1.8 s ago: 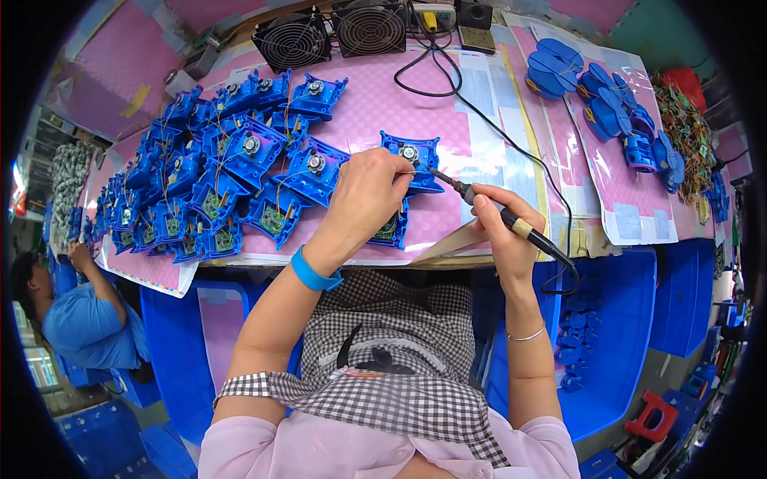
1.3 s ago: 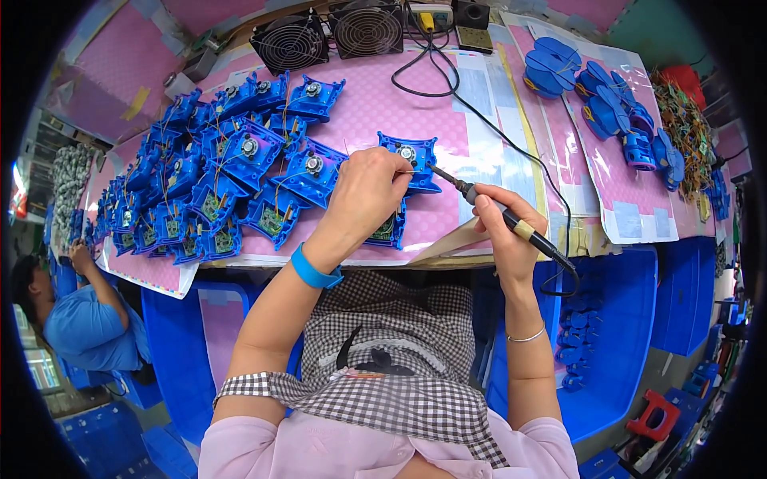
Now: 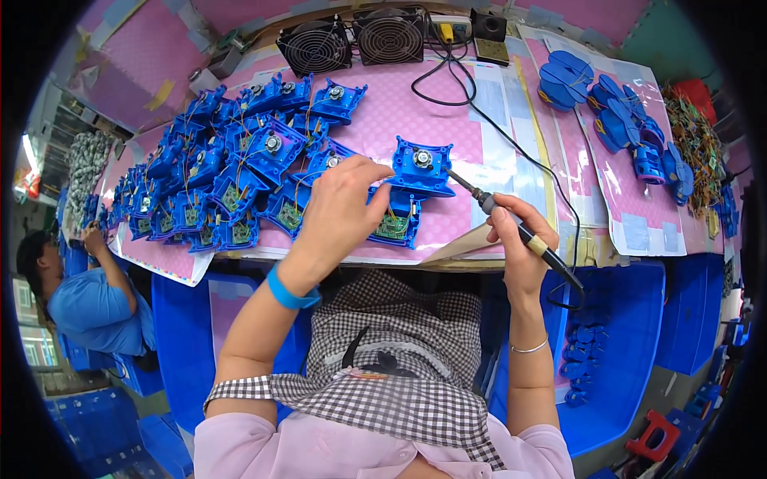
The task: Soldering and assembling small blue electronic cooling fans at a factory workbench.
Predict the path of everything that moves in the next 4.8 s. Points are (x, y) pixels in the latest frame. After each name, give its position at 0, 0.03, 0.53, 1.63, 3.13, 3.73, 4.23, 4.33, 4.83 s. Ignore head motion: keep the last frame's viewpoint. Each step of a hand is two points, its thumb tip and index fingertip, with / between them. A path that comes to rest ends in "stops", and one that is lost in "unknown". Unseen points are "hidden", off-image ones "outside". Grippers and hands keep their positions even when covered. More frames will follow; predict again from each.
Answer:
black soldering iron: (518, 228) (516, 227) (496, 218) (564, 223) (555, 73) (507, 159) (496, 174) (538, 168) (544, 236)
blue two-part plastic housing with circuit board: (560, 90) (560, 90) (560, 90) (560, 90) (586, 77) (465, 168) (452, 171) (467, 167) (474, 185)
left hand: (379, 182)/(387, 172) (387, 182)/(393, 171) (408, 173)/(407, 169) (413, 184)/(400, 177) (349, 212)/(352, 251) (424, 162)/(419, 144) (417, 175)/(424, 163) (420, 170)/(424, 158) (400, 164)/(398, 163)
right hand: (496, 210)/(496, 195) (494, 210)/(493, 195) (472, 202)/(472, 188) (552, 197)/(545, 181) (542, 77)/(548, 65) (475, 147)/(502, 142) (481, 154)/(497, 153) (520, 150)/(532, 154) (517, 205)/(531, 215)

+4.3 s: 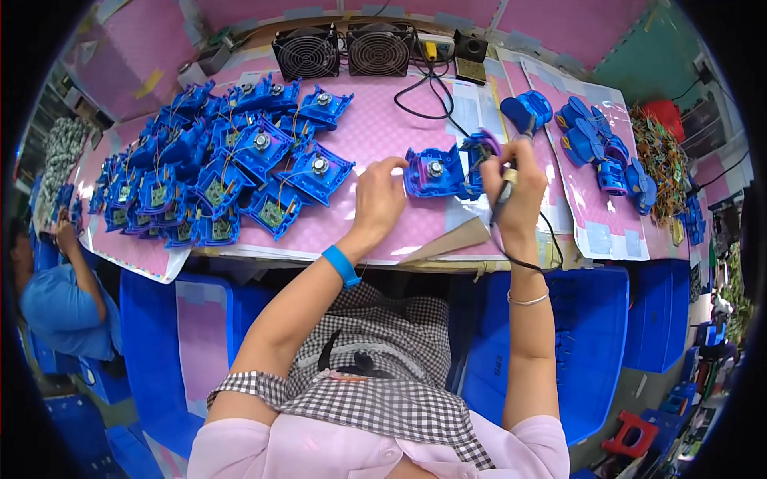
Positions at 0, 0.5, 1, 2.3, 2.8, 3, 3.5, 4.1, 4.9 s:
black soldering iron: (509, 177) (514, 237) (467, 194) (479, 240) (475, 243) (495, 240) (495, 236) (506, 236) (493, 238)
blue two-part plastic housing with circuit board: (448, 172) (455, 186) (422, 201) stops
left hand: (399, 177)/(403, 166) (383, 169)/(381, 168) (374, 228)/(352, 233) (390, 186)/(394, 181) (394, 185)/(397, 181) (400, 187)/(403, 181) (413, 187)/(417, 185) (363, 176)/(360, 166) (409, 196)/(411, 189)
right hand: (494, 161)/(504, 165) (489, 210)/(502, 219) (447, 181)/(457, 182) (458, 226)/(457, 214) (450, 229)/(455, 215) (473, 226)/(475, 215) (471, 223)/(472, 212) (484, 222)/(485, 211) (470, 224)/(472, 212)

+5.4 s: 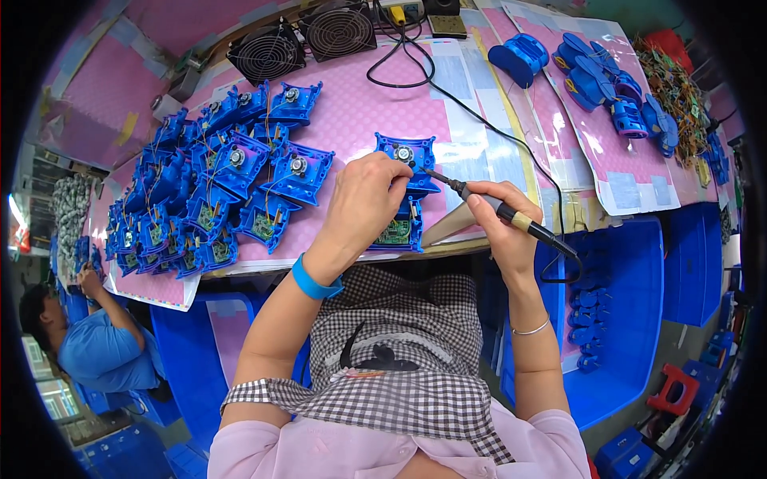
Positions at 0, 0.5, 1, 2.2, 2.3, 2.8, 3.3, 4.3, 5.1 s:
black soldering iron: (501, 210) (506, 210) (500, 210) (529, 206) (524, 205) (510, 209) (492, 208) (506, 205) (571, 206)
left hand: (402, 179)/(405, 171) (403, 178)/(404, 171) (403, 179)/(404, 172) (343, 183)/(340, 179) (354, 177)/(350, 179) (369, 172)/(363, 167) (390, 167)/(384, 162) (393, 170)/(389, 162) (385, 170)/(381, 167)
right hand: (472, 199)/(472, 185) (476, 199)/(477, 185) (472, 201)/(473, 187) (501, 191)/(500, 177) (496, 192)/(494, 177) (479, 194)/(479, 179) (461, 197)/(461, 184) (474, 194)/(475, 180) (571, 196)/(560, 177)

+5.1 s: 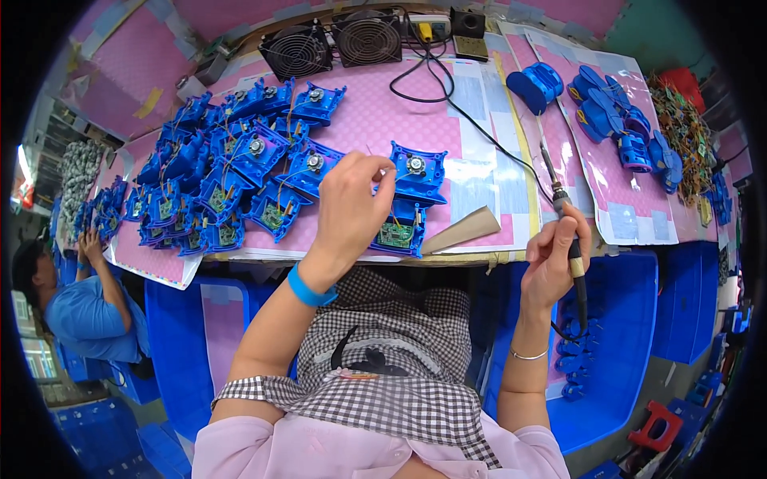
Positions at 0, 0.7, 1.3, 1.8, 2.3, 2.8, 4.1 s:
black soldering iron: (569, 230) (570, 218) (469, 191) (457, 169) (465, 222) (413, 278) (463, 214)
blue two-part plastic housing with circuit board: (300, 183) (300, 183) (300, 183) (300, 183) (300, 183) (300, 183) (280, 318)
blue two-part plastic housing with circuit board: (410, 195) (256, 155) (132, 270) (258, 320) (283, 298) stops
left hand: (398, 177)/(394, 174) (244, 217)/(245, 190) (145, 295)/(136, 289) (254, 328)/(258, 323) (250, 307)/(258, 310) (283, 220)/(301, 228) (268, 320)/(269, 316)
right hand: (571, 220)/(562, 202) (572, 197)/(559, 181) (457, 165)/(443, 151) (441, 152)/(432, 146) (434, 189)/(434, 182) (372, 258)/(388, 259) (427, 182)/(439, 182)

